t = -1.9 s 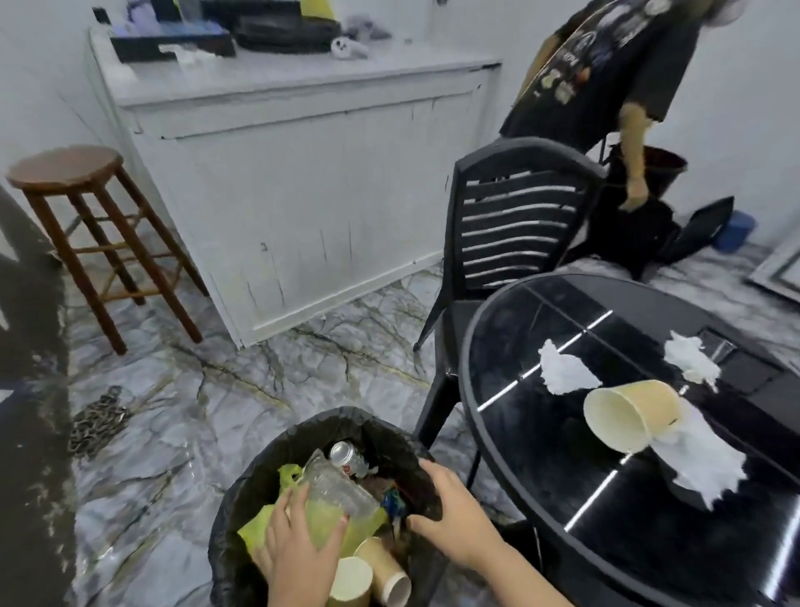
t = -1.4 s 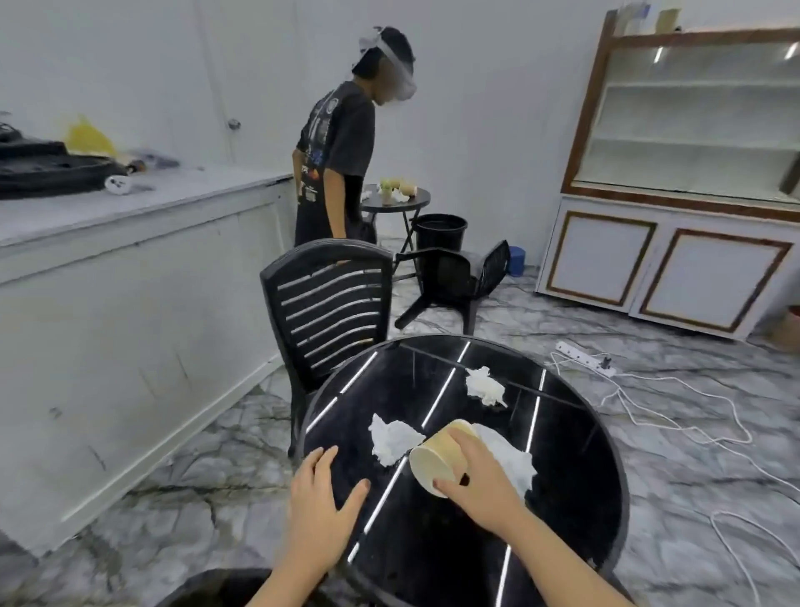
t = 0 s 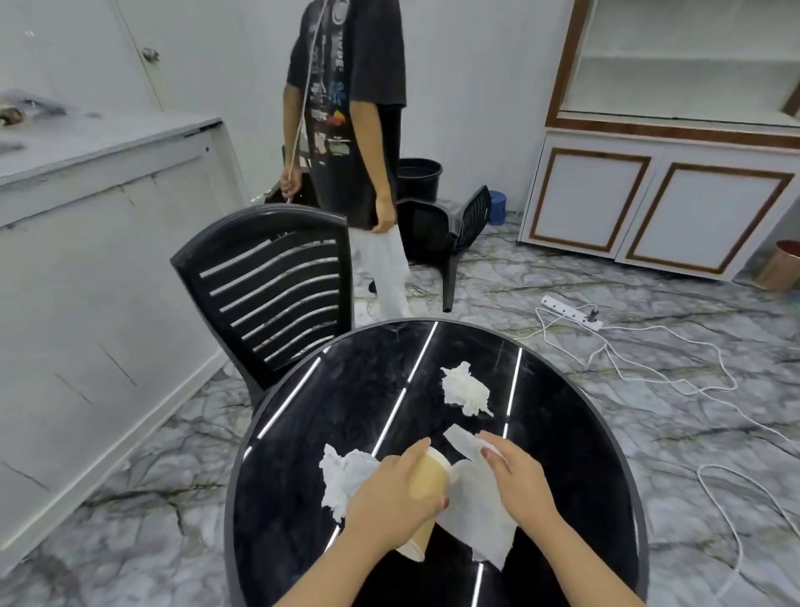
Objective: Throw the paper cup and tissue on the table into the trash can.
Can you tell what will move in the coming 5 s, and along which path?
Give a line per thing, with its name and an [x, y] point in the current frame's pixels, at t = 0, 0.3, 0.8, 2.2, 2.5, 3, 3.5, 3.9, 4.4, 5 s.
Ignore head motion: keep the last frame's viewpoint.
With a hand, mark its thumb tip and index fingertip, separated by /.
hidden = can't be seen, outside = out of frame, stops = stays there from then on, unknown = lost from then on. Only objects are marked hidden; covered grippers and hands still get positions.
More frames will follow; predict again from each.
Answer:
tan paper cup: [425, 497] [359, 518] outside hidden hidden hidden hidden hidden hidden outside
folded white tissue: [469, 446] [426, 438] outside outside hidden hidden hidden hidden hidden hidden
large flat white tissue: [480, 516] [480, 516] [480, 516] [480, 516] [480, 516] [480, 516] [480, 516] [443, 484] [442, 502] outside
small white tissue: [345, 478] [345, 478] [345, 478] [345, 478] [345, 478] [345, 478] [345, 478] [365, 471] [366, 488] outside
left hand: [447, 492]/[427, 430] [382, 508]/[352, 438] outside outside outside [356, 513]/[332, 451] [371, 487]/[366, 439] [376, 482]/[380, 461] [359, 493]/[366, 466] outside
right hand: [486, 451]/[474, 434] [435, 421]/[419, 404] outside outside outside/[261, 578] [460, 532]/[485, 462] [439, 514]/[459, 448] [438, 495]/[447, 454] [457, 509]/[445, 491] outside/[249, 604]

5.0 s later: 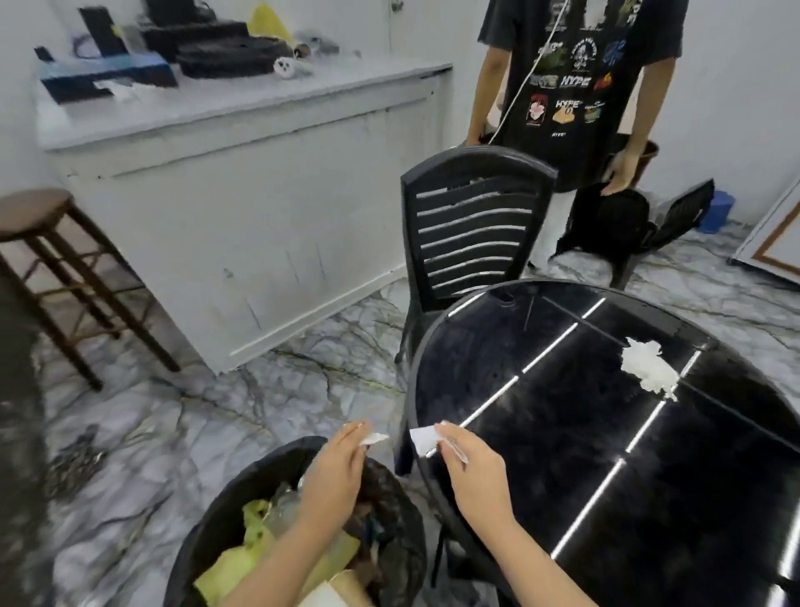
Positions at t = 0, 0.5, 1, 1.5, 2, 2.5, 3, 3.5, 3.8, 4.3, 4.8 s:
large flat white tissue: [428, 441] outside outside hidden hidden hidden hidden hidden hidden hidden hidden
small white tissue: [372, 439] outside outside hidden hidden hidden hidden hidden hidden hidden hidden
crumpled white tissue: [650, 367] [650, 367] [650, 367] [650, 367] [650, 367] [650, 367] [650, 367] [650, 367] [634, 361] [626, 371] [544, 380]
left hand: [363, 442]/[368, 419] outside outside [295, 527]/[274, 473] [505, 405]/[485, 337] [592, 379]/[581, 336] [569, 391]/[554, 364] [567, 393]/[556, 366] [568, 396]/[558, 368] [568, 391]/[558, 362] [476, 418]/[468, 382]
right hand: [442, 448]/[434, 431] outside outside/[331, 604] [358, 541]/[380, 465] [613, 422]/[645, 376] [670, 392]/[706, 364] [639, 371]/[678, 348] [618, 358]/[653, 331] [622, 361]/[632, 339] [623, 370]/[619, 353] [540, 382]/[532, 362]

